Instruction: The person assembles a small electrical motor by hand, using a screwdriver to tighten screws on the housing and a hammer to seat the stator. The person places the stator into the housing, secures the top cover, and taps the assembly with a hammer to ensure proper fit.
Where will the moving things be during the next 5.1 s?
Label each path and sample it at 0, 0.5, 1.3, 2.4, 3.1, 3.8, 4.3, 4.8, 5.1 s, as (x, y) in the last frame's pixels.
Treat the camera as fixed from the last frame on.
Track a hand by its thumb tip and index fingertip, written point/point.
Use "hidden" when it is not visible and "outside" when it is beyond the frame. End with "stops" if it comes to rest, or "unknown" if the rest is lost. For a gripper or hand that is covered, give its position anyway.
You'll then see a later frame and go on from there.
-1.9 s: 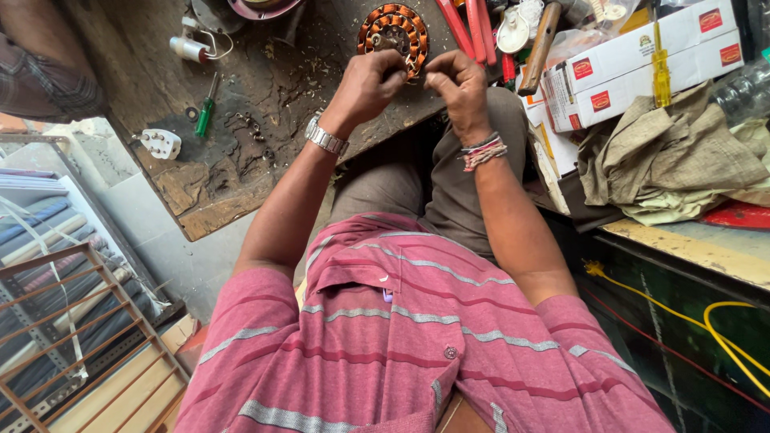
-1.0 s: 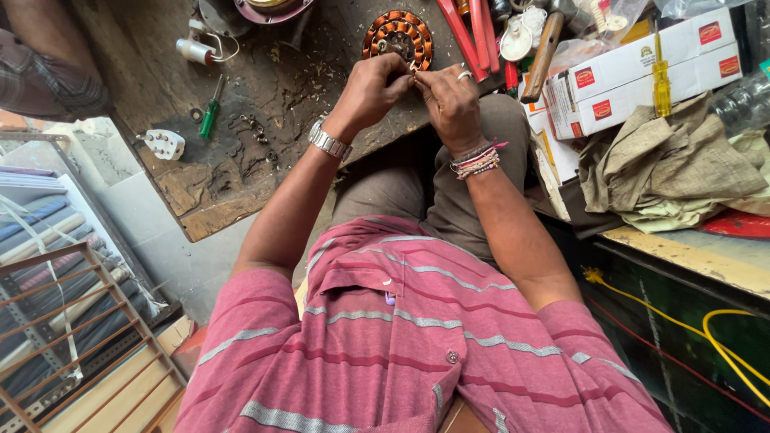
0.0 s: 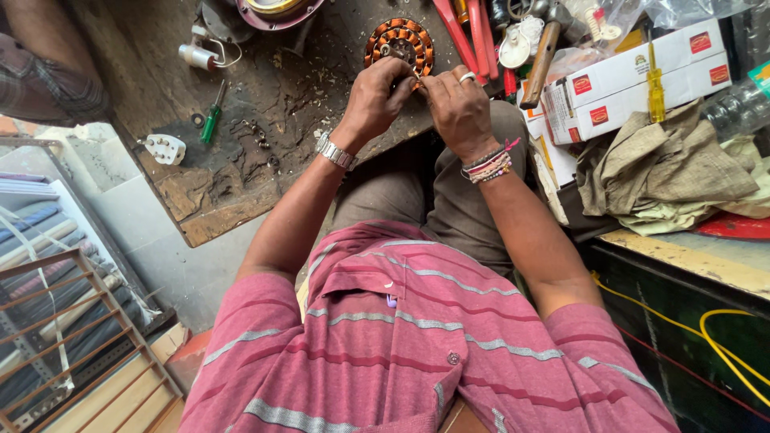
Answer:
left hand: (412, 80)/(407, 75) (412, 82)/(409, 77) (411, 91)/(409, 81) (389, 51)/(398, 31) (407, 22)/(404, 17) (410, 60)/(409, 45) (415, 70)/(415, 60) (403, 79)/(405, 70) (398, 80)/(387, 41)
right hand: (426, 91)/(428, 76) (426, 91)/(429, 77) (419, 93)/(424, 86) (424, 98)/(423, 94) (423, 97)/(423, 91) (432, 33)/(422, 38) (417, 80)/(421, 75) (412, 94)/(415, 89) (415, 90)/(422, 87)

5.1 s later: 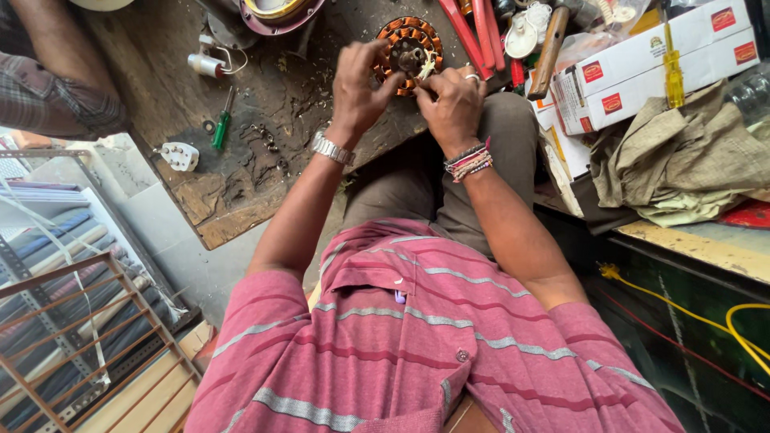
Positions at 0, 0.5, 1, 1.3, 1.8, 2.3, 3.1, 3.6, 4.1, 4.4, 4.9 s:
left hand: (400, 81)/(387, 42) (415, 93)/(370, 20) (424, 81)/(404, 45) (410, 68)/(407, 66) (412, 78)/(407, 78) (409, 74)/(404, 73) (419, 90)/(366, 27) (414, 90)/(374, 27) stops
right hand: (418, 90)/(424, 87) (422, 74)/(429, 70) (432, 75)/(439, 67) (424, 80)/(430, 74) (417, 84)/(422, 81) (415, 79)/(419, 75) (418, 60)/(424, 59) (406, 54)/(414, 52) (425, 47)/(433, 47) (417, 60)/(428, 52) (409, 57)/(419, 51)

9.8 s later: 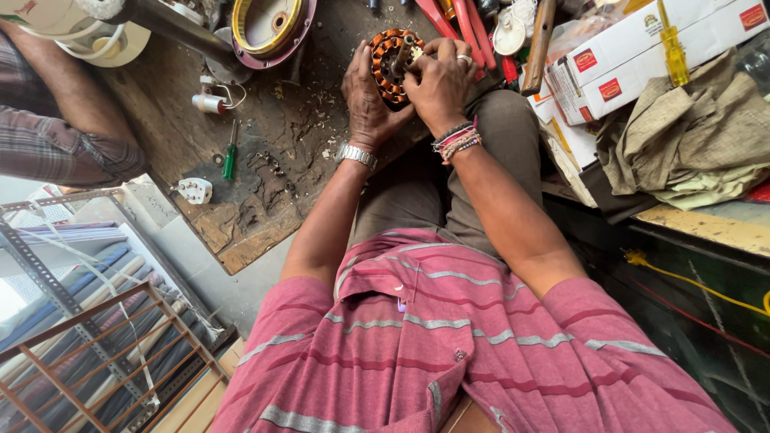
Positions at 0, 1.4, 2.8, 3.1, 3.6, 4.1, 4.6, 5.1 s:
copper-wound motor stator with shaft: (395, 65) (400, 67) (397, 64) (399, 63) (417, 65) (451, 67) stops
left hand: (417, 101)/(365, 47) (415, 104)/(365, 47) (413, 100)/(364, 47) (416, 101)/(370, 46) (417, 31)/(400, 21) (407, 3)/(415, 23) outside/(393, 4) (324, 37)/(349, 59)
right hand: (408, 76)/(414, 73) (410, 49)/(407, 27) (406, 73)/(412, 68) (407, 73)/(412, 64) (456, 70)/(457, 80) (504, 48)/(453, 35) (478, 52)/(461, 22) (472, 57)/(469, 20)

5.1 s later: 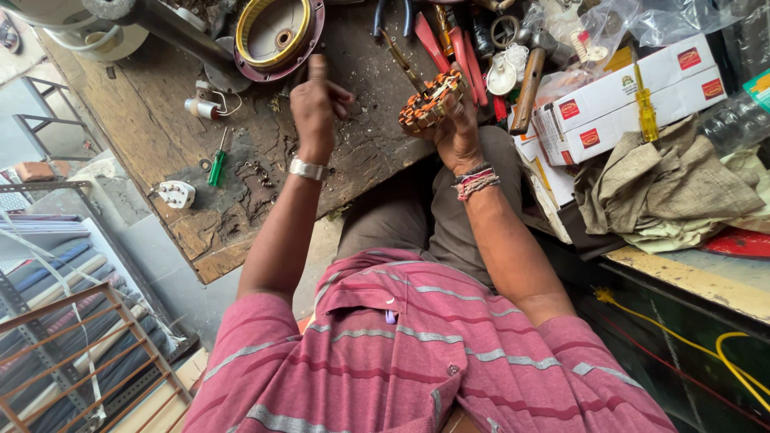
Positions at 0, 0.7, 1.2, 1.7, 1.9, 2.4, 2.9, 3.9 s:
copper-wound motor stator with shaft: (431, 101) (436, 115) (420, 116) (410, 114) (409, 114) (387, 104) (389, 116) hidden
maroon motor housing cover: (278, 36) (286, 51) (371, 68) (381, 85) (381, 95) (384, 105) (386, 110) (380, 123)
left hand: (318, 60)/(339, 83) (294, 76)/(286, 66) (365, 112)/(351, 86) (370, 124)/(351, 82) (357, 120)/(349, 85) (337, 119)/(345, 96) (373, 124)/(342, 88) (343, 107)/(364, 101)
right hand: (452, 98)/(453, 65) (429, 129)/(463, 67) (385, 153)/(446, 70) (387, 152)/(429, 64) (390, 156)/(407, 60) (418, 110)/(452, 57) (400, 124)/(431, 90) (395, 135)/(388, 131)

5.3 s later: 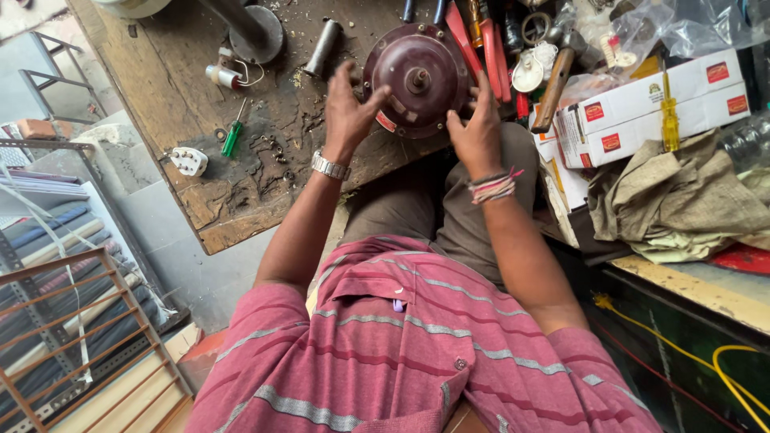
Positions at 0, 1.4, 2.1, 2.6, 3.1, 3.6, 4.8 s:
short metal pipe: (322, 48) (371, 36) (411, 55) (414, 53) (412, 56) (410, 59) (404, 52)
wooden-handled hammer: (557, 81) (557, 81) (555, 58) (556, 43) (448, 58) (446, 37) (553, 55)
left hand: (382, 90)/(352, 63) (388, 46)/(373, 26) (422, 68)/(417, 43) (425, 70)/(418, 47) (424, 71)/(417, 45) (423, 74)/(422, 42) (420, 75)/(404, 21)
right hand: (450, 113)/(479, 71) (443, 113)/(443, 96) (534, 89)/(546, 60) (542, 70)/(577, 18) (471, 87)/(481, 30) (476, 93)/(492, 35) (546, 86)/(558, 50)

